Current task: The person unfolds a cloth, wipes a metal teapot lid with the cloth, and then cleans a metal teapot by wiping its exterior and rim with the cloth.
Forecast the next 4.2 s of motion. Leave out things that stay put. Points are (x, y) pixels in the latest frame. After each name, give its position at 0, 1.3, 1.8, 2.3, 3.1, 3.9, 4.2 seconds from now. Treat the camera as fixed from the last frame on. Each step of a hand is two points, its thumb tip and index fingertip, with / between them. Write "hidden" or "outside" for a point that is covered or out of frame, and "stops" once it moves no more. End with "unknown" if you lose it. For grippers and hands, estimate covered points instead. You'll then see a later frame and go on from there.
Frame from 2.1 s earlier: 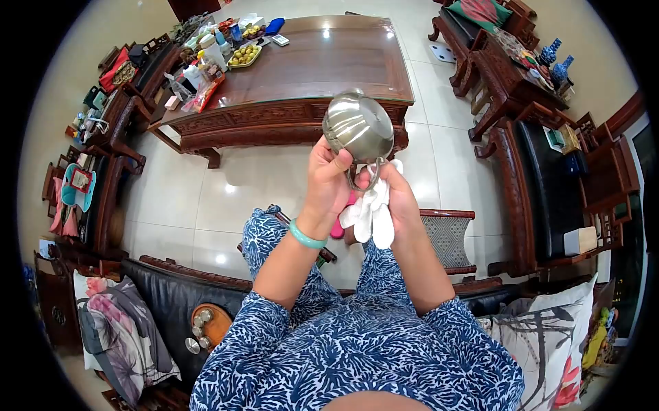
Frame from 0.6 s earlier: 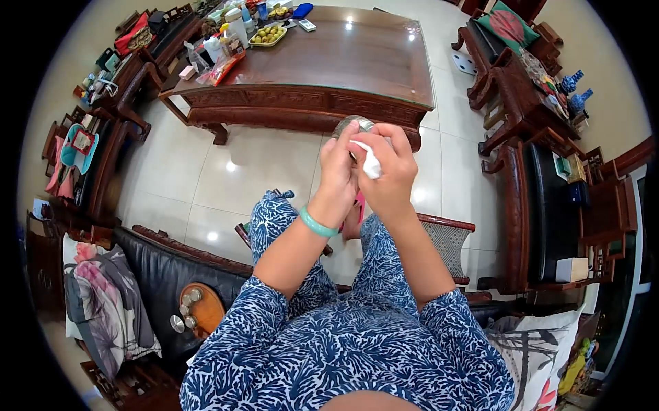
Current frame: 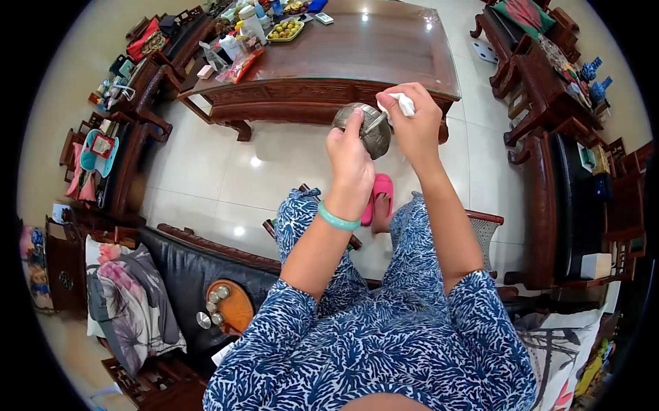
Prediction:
metal teapot: (366, 129) (348, 115) (356, 125) (362, 126) (338, 107) (314, 87) (312, 90)
white cloth glove: (401, 104) (365, 137) (395, 122) (414, 130) (403, 152) (391, 103) (389, 132)
left hand: (356, 109)/(359, 109) (354, 113)/(360, 109) (357, 107)/(359, 110) (363, 112)/(362, 111) (365, 105)/(350, 97) (354, 105)/(328, 86) (345, 102)/(321, 85)
right hand: (382, 99)/(385, 97) (356, 119)/(358, 112) (369, 116)/(372, 109) (392, 116)/(393, 113) (381, 135)/(382, 129) (365, 106)/(370, 100) (371, 130)/(374, 120)

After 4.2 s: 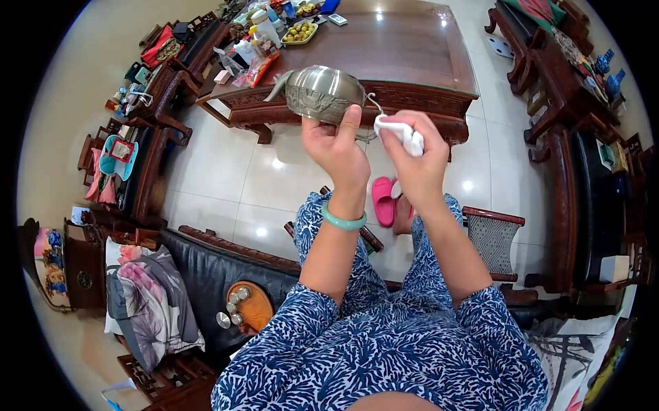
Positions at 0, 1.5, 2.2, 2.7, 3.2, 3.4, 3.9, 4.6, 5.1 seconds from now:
metal teapot: (324, 95) (347, 98) (355, 100) (381, 103) (414, 144) (418, 151) (414, 153) (415, 157) (413, 148)
white cloth glove: (403, 135) (409, 164) (407, 170) (439, 132) (443, 142) (456, 132) (461, 131) (439, 127) (449, 127)
left hand: (358, 106)/(333, 89) (383, 110)/(359, 96) (390, 114)/(366, 98) (392, 112)/(381, 93) (383, 103)/(416, 114) (402, 107)/(424, 132) (431, 146)/(418, 152) (432, 160)/(409, 162) (426, 155)/(403, 159)
right hand: (385, 133)/(388, 123) (396, 148)/(403, 136) (399, 150)/(403, 138) (416, 125)/(420, 117) (419, 132)/(425, 121) (435, 117)/(437, 117) (451, 120)/(455, 112) (424, 126)/(426, 118) (437, 122)/(442, 116)

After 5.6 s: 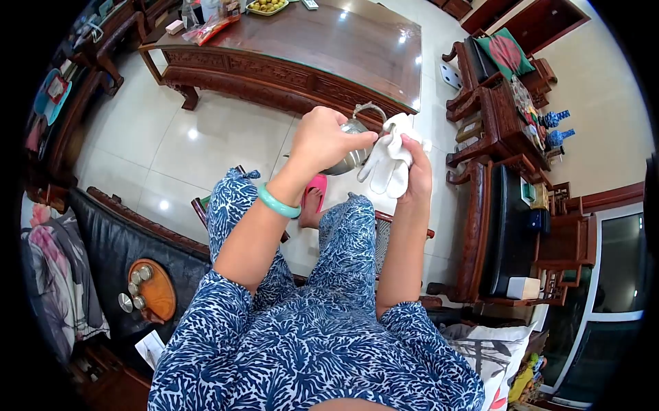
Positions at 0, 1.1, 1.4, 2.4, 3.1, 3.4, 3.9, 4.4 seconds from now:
metal teapot: (350, 146) (353, 142) (350, 139) (341, 126) (356, 141) (338, 127) (336, 137) (416, 211)
white cloth glove: (390, 158) (393, 156) (392, 149) (412, 163) (388, 122) (379, 106) (385, 101) (458, 213)
left hand: (368, 138)/(345, 144) (375, 143)/(347, 142) (366, 136)/(344, 139) (362, 124)/(339, 129) (374, 139)/(353, 142) (361, 115)/(349, 119) (357, 123)/(345, 126) (428, 193)/(425, 196)
right hand: (404, 138)/(394, 128) (401, 129)/(391, 129) (392, 152)/(399, 128) (416, 158)/(425, 154) (390, 122)/(392, 107) (379, 103)/(377, 89) (379, 97)/(377, 86) (448, 204)/(455, 192)

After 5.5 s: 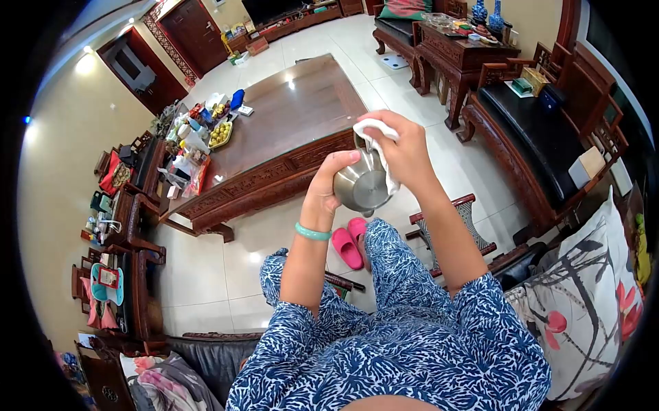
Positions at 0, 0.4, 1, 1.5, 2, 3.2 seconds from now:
metal teapot: (364, 182) (356, 186) (352, 196) (354, 199) (357, 194) (369, 200)
white cloth glove: (378, 140) (370, 144) (364, 143) (365, 158) (378, 138) (385, 156)
left hand: (353, 152)/(365, 155) (347, 160)/(359, 160) (343, 178)/(354, 177) (342, 176)/(356, 173) (347, 172)/(356, 172) (353, 167)/(366, 167)
right hand: (367, 131)/(365, 123) (354, 147)/(350, 141) (347, 141)/(339, 143) (350, 168)/(344, 161) (367, 129)/(359, 131) (368, 164)/(362, 159)

